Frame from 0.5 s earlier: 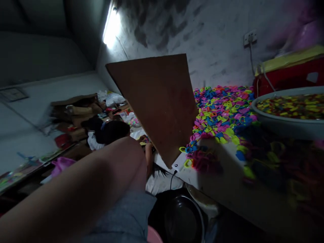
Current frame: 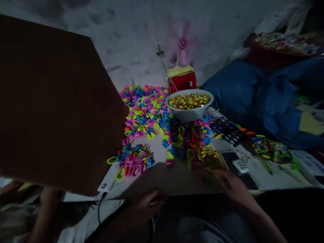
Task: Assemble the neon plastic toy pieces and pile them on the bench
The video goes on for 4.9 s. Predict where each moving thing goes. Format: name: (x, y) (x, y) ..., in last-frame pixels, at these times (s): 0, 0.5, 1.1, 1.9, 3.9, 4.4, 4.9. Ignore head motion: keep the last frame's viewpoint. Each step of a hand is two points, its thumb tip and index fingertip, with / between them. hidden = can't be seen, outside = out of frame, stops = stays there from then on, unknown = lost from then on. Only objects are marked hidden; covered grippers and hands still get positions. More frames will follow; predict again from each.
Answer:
pink plastic toy shell: (170, 163) (170, 164) (167, 177) (156, 191) hidden hidden hidden
neon yellow plastic toy shell: (189, 165) (189, 165) (189, 165) (189, 165) (185, 164) (176, 182) (178, 185)
left hand: (166, 199)/(167, 194) (172, 165)/(174, 163) (172, 180)/(166, 178) (165, 195)/(164, 180) (188, 170)/(188, 169) (179, 190)/(174, 177) (186, 194)/(180, 176)
right hand: (217, 176)/(211, 174) (215, 165)/(212, 164) (182, 181)/(180, 178) (175, 186)/(170, 184) (217, 167)/(216, 162) (194, 187)/(191, 185) (193, 187)/(193, 185)

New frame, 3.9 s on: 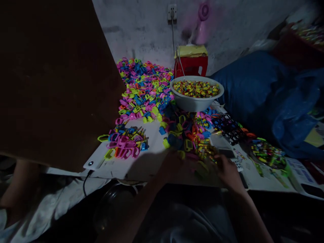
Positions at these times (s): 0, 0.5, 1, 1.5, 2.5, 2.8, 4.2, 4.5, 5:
neon yellow plastic toy shell: (181, 155) (173, 175) (175, 178) (175, 182) (177, 189) (176, 188) (176, 190) (173, 188) (141, 175)
left hand: (183, 161)/(184, 160) (177, 185)/(171, 169) (184, 190)/(179, 169) (183, 195)/(179, 172) (186, 202)/(183, 179) (183, 201)/(180, 179) (185, 202)/(183, 181) (180, 199)/(179, 182) unknown
right hand: (213, 162)/(213, 158) (193, 183)/(188, 179) (192, 183)/(192, 180) (189, 184)/(189, 180) (191, 192)/(191, 192) (190, 192)/(191, 187) (190, 194)/(190, 193) (184, 195)/(183, 195) (216, 163)/(211, 158)

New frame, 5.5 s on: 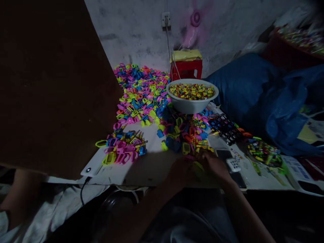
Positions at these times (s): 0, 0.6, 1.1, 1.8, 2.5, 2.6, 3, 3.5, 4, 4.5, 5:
pink plastic toy shell: (185, 164) (179, 170) (176, 181) (172, 186) (126, 148) (127, 149) (129, 156) stops
green plastic toy shell: (196, 174) (196, 174) (196, 174) (196, 174) (196, 174) (196, 174) (196, 171) (175, 170) (175, 177) (174, 182) (159, 172)
right hand: (203, 157)/(202, 159) (189, 183)/(184, 173) (190, 185)/(191, 182) (185, 196)/(183, 202) (205, 159)/(198, 156) (206, 159)/(197, 155) (209, 157)/(208, 156) (194, 179)/(193, 177) (193, 179)/(194, 177) (188, 187)/(188, 187) (189, 180)/(188, 171)

